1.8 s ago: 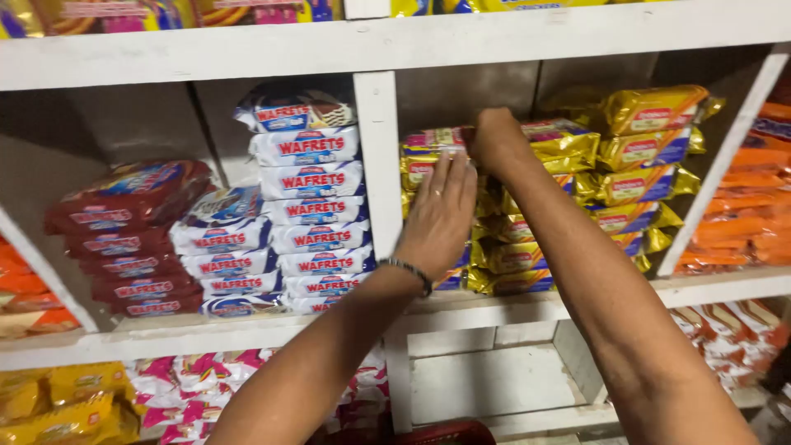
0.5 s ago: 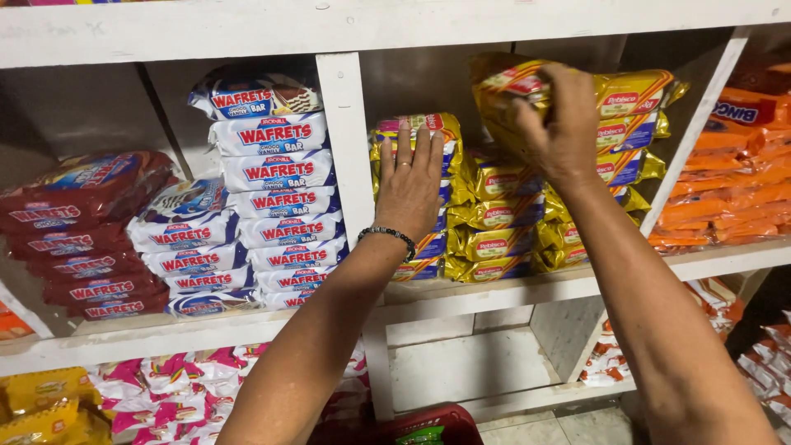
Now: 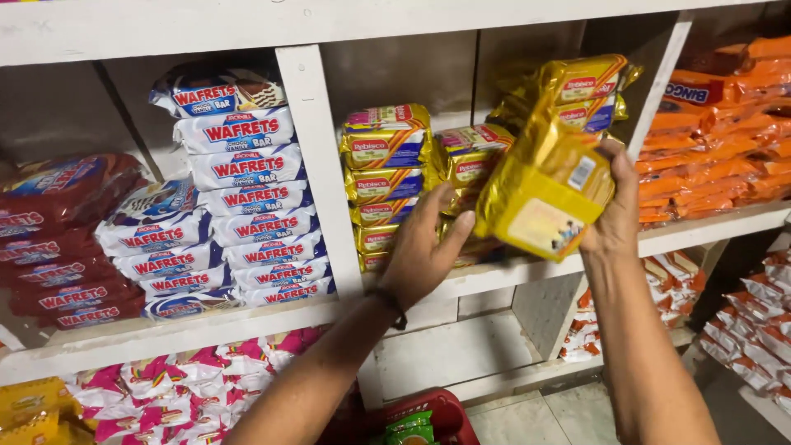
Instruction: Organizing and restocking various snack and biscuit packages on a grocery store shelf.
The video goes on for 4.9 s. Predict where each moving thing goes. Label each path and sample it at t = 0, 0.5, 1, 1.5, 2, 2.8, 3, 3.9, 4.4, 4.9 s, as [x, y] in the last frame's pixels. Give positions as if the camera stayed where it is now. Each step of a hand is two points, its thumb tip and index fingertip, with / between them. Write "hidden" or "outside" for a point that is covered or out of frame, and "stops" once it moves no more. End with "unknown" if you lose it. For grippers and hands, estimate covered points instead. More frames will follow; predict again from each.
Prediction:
gold Rebisco biscuit pack: [546, 192] [499, 257] [502, 282] [493, 281] [526, 311] [492, 297] [492, 314] [503, 248] [504, 102] [486, 109]
left hand: [472, 220]/[452, 182] [421, 234]/[486, 276] [445, 251]/[467, 260] [483, 287]/[421, 238] [507, 349]/[496, 276] [496, 342]/[460, 303] [447, 326]/[444, 306] [493, 245]/[433, 229] [519, 135]/[444, 75] [483, 138]/[469, 115]
right hand: [621, 151]/[607, 142] [538, 269]/[551, 201] [536, 315]/[542, 236] [546, 304]/[538, 252] [521, 321]/[531, 268] [517, 325]/[492, 303] [527, 321]/[505, 311] [565, 273]/[560, 241] [561, 95]/[545, 97] [521, 88]/[519, 93]

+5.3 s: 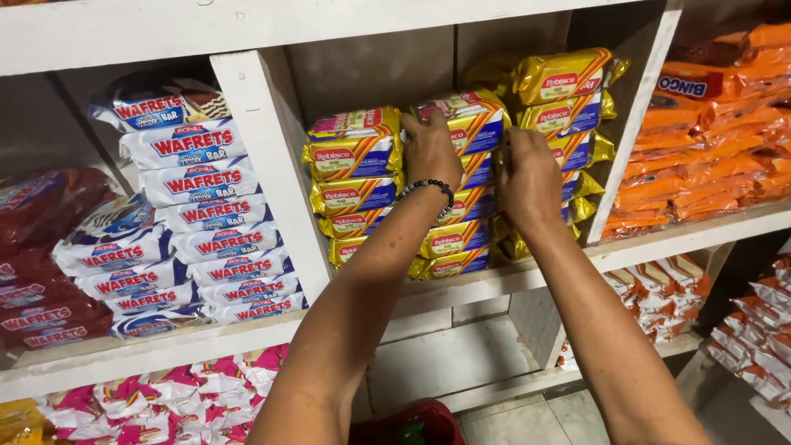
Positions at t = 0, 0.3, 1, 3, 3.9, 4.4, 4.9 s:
left hand: [441, 154]/[437, 121] [442, 142]/[420, 114] [431, 160]/[419, 129] [83, 76]/outside [106, 86]/outside [100, 87]/outside [32, 183]/[118, 124]
right hand: [501, 155]/[505, 136] [495, 172]/[496, 138] [497, 169]/[508, 127] unknown

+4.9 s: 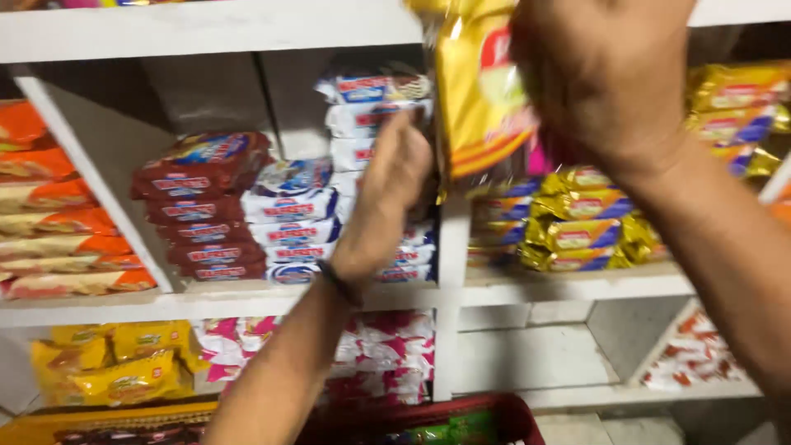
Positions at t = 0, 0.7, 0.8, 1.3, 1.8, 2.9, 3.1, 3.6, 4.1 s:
gold Rebisco biscuit pack: [488, 93] [600, 261] [606, 262] [664, 179] [697, 97] [646, 248] [629, 285] [689, 209] [671, 97]
left hand: [415, 143]/[423, 99] [579, 291]/[563, 272] [594, 291]/[573, 273] [677, 191]/[616, 169] [656, 115]/[617, 96] [570, 225]/[577, 225] [571, 238]/[565, 237] [687, 207]/[600, 209] [637, 77]/[637, 96]
right hand: [524, 51]/[543, 58] [689, 289]/[647, 267] [692, 292]/[648, 274] [766, 198]/[728, 182] [746, 142]/[762, 97] [730, 264]/[710, 237] [730, 273]/[677, 269] [769, 215]/[723, 211] [762, 81]/[729, 91]

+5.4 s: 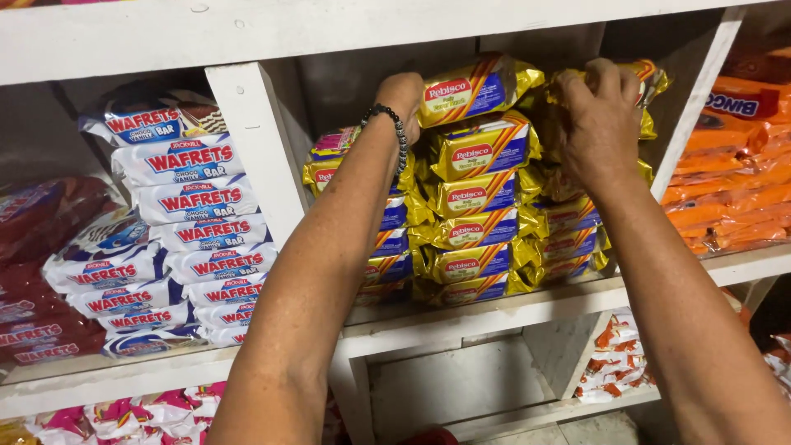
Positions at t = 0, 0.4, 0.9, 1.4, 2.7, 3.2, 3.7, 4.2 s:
gold Rebisco biscuit pack: [472, 91] [484, 101] [481, 106] stops
left hand: [410, 90]/[428, 90] [437, 82]/[449, 99] [440, 83]/[452, 102] [507, 277]/[492, 206] unknown
right hand: [549, 109]/[558, 78] [569, 98]/[567, 67] [549, 125]/[552, 68] [507, 201]/[506, 167] [409, 251]/[408, 240] [409, 239]/[417, 211] [405, 228]/[424, 195] [414, 278]/[420, 245]

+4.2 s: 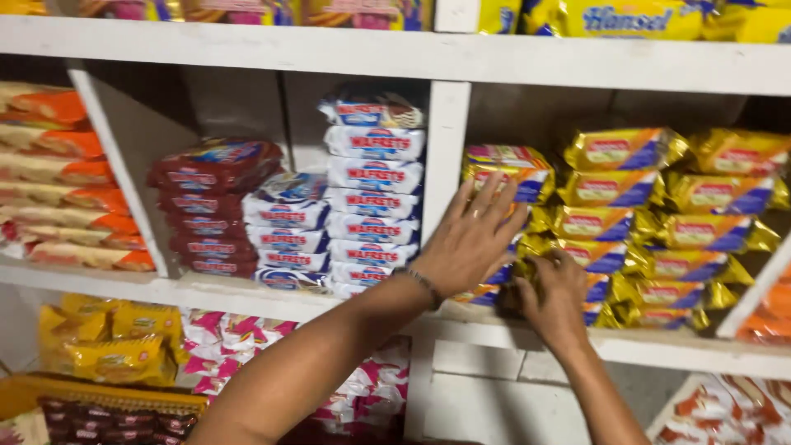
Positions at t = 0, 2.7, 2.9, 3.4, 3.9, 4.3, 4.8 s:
gold Rebisco biscuit pack: hidden hidden [417, 248] [465, 424] [507, 441] [511, 379] [513, 365]
left hand: [510, 254]/[524, 202] [314, 272]/[272, 234] [320, 311]/[294, 274] unknown
right hand: [517, 281]/[529, 254] outside [449, 260]/[494, 210] outside/[529, 420] outside/[558, 436] [575, 442]/[567, 382] [579, 432]/[573, 374]

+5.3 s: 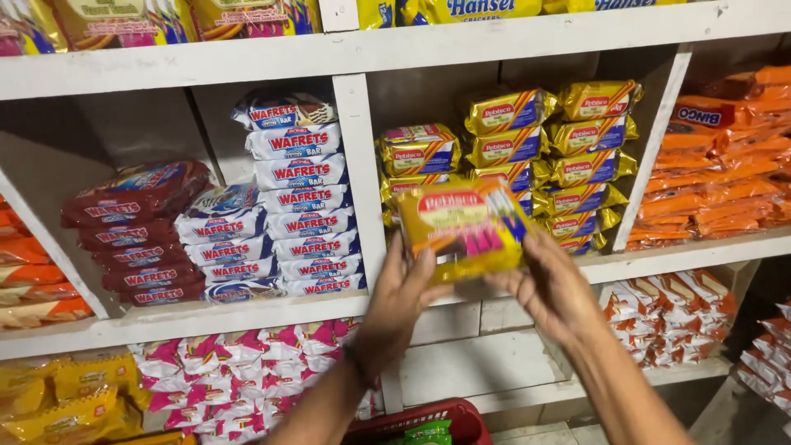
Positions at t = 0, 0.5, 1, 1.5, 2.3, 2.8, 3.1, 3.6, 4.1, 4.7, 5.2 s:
gold Rebisco biscuit pack: [461, 229] [441, 113] [412, 121] [420, 122] [510, 221] [498, 333] [494, 308] [495, 329] [488, 304] [481, 315] [449, 333]
left hand: [436, 245]/[417, 222] [419, 131]/[392, 133] [441, 197]/[427, 152] [433, 203]/[425, 153] [399, 200]/[450, 215] [478, 323]/[480, 306] [475, 334]/[457, 293] [473, 349]/[477, 330] [451, 322]/[439, 271] [443, 335]/[455, 344] [424, 332]/[447, 328]
right hand: [528, 235]/[510, 214] [497, 95]/[487, 101] [447, 94]/[463, 105] [456, 112]/[466, 123] [549, 200]/[537, 192] [532, 263]/[519, 250] [558, 284]/[509, 284] [553, 311]/[514, 315] [535, 305]/[511, 294] [498, 345]/[488, 272] [489, 401]/[492, 338]

